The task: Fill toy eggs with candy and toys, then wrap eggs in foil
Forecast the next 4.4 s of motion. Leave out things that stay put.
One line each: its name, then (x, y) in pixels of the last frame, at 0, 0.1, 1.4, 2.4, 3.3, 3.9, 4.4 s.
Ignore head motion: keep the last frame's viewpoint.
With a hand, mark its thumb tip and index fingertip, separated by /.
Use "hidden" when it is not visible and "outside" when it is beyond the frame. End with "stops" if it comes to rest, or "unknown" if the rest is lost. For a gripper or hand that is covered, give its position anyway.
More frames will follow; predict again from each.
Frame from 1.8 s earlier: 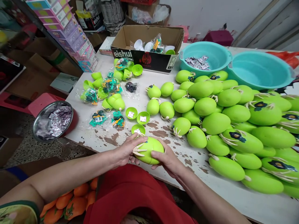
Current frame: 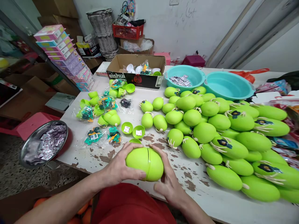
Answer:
green toy egg with claw and sticker: (145, 164) (145, 169) (145, 172) (147, 154) (163, 112) (153, 112) (153, 112)
bagged teal and orange toy: (114, 134) (114, 134) (114, 134) (114, 134) (114, 134) (110, 134) (102, 136)
left hand: (147, 176)/(145, 149) (146, 187)/(145, 153) (152, 175)/(145, 159) (144, 149)/(144, 143) (135, 160)/(132, 155) (117, 140)/(112, 129) (110, 148)/(107, 129)
right hand: (150, 178)/(151, 150) (154, 167)/(149, 150) (146, 191)/(148, 162) (154, 152)/(148, 152) (158, 118)/(170, 107) (144, 132)/(149, 127) (110, 129)/(116, 129)

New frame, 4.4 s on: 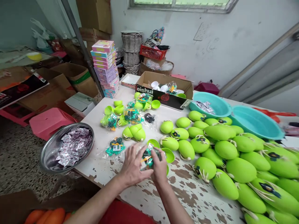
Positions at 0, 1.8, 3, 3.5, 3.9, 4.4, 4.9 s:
bagged teal and orange toy: (149, 156) (172, 190) (166, 162) (164, 164) (164, 162) (162, 161) hidden
green egg bottom half: (166, 169) (166, 169) (167, 169) (161, 175) (161, 173) (159, 170) (157, 184)
green egg top half with claw and sticker: (128, 133) (128, 133) (128, 133) (128, 133) (131, 132) (135, 166) (151, 167)
left hand: (151, 170)/(147, 148) (172, 186)/(172, 186) (175, 160)/(167, 156) (173, 167)/(168, 161) (134, 136)/(130, 125) (133, 173)/(138, 161) (155, 177)/(157, 163)

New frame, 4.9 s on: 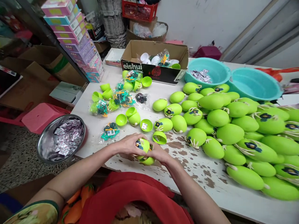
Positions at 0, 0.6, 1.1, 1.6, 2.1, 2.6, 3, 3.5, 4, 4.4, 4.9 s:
green egg bottom half: (148, 159) (158, 149) (160, 151) (160, 149) (167, 150) (171, 146) (181, 150) (200, 96) (183, 98) stops
green egg top half with claw and sticker: (143, 146) (145, 147) (146, 149) (146, 146) (153, 148) (157, 141) (166, 144) (191, 95) stops
bagged black toy: (141, 98) (141, 98) (141, 98) (141, 98) (141, 98) (141, 98) (141, 98) (141, 98) (145, 98) (148, 98) (155, 93)
left hand: (145, 154)/(147, 141) (151, 150)/(149, 139) (151, 155)/(151, 140) (152, 147)/(151, 137) (162, 142)/(156, 138) (164, 130)/(162, 127) (174, 147)/(178, 128) (127, 119)/(128, 115) (144, 99)/(146, 94) (146, 98)/(147, 94) (153, 101)/(153, 93)
right hand: (143, 156)/(141, 146) (151, 154)/(153, 138) (152, 158)/(153, 139) (153, 148)/(153, 137) (159, 159)/(162, 140) (164, 155)/(169, 132) (171, 135)/(172, 126) (190, 100)/(198, 94) (176, 124)/(181, 120) (170, 114)/(173, 110) (170, 113)/(178, 107)

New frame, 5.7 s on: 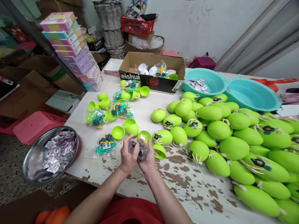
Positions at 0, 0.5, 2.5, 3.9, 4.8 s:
bagged black toy: (138, 149) (138, 153) (148, 158) (150, 160) (149, 161)
green egg bottom half: (159, 151) (159, 151) hidden (148, 168) (143, 176)
green egg top half with claw: (131, 128) (131, 128) (131, 128) (129, 164) (138, 165)
left hand: (137, 143)/(134, 138) (140, 146)/(137, 147) (152, 156)/(158, 152) (130, 162)/(127, 153) (140, 165)/(140, 154)
right hand: (149, 138)/(141, 142) (153, 159)/(160, 152) unknown

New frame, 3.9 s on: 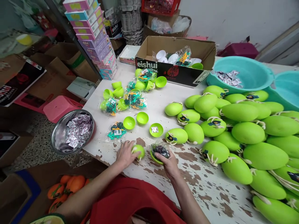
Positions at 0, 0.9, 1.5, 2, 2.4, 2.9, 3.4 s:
green egg bottom half: (157, 158) (152, 165) (166, 154) (168, 154) (169, 156) (162, 156) (164, 156)
green egg top half with claw: (138, 152) (149, 154) (150, 150) (153, 151) (153, 152) (148, 152) (148, 152)
left hand: (139, 149)/(137, 141) (151, 153)/(151, 144) (152, 144)/(151, 134) (155, 161)/(156, 141) (157, 159)/(156, 141) (154, 161)/(155, 142) (155, 156)/(154, 144)
right hand: (155, 152)/(159, 146) (148, 163)/(147, 149) (155, 161)/(159, 140) (155, 165)/(160, 139) (154, 168)/(160, 140) (153, 163)/(157, 142) (155, 165)/(155, 142)

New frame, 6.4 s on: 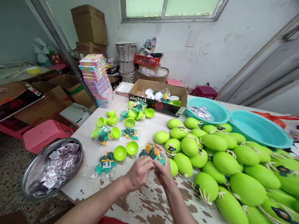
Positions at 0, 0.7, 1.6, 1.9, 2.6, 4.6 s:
bagged teal and orange toy: (153, 154) (136, 176) (131, 186) (145, 192) (148, 178) (158, 173)
green egg bottom half: (147, 161) (147, 161) (147, 161) (147, 161) hidden (151, 183)
green egg top half with claw: (115, 133) (115, 133) (115, 133) (115, 133) (115, 133) (126, 182)
left hand: (149, 164)/(156, 168) (135, 166)/(130, 156) (136, 180)/(135, 183) (152, 201)/(155, 190) (155, 177)/(152, 178) (127, 165)/(125, 168)
right hand: (154, 157)/(158, 145) (142, 162)/(143, 159) (142, 169)/(133, 175) (146, 181)/(140, 186) (140, 181)/(145, 169) (149, 181)/(156, 169)

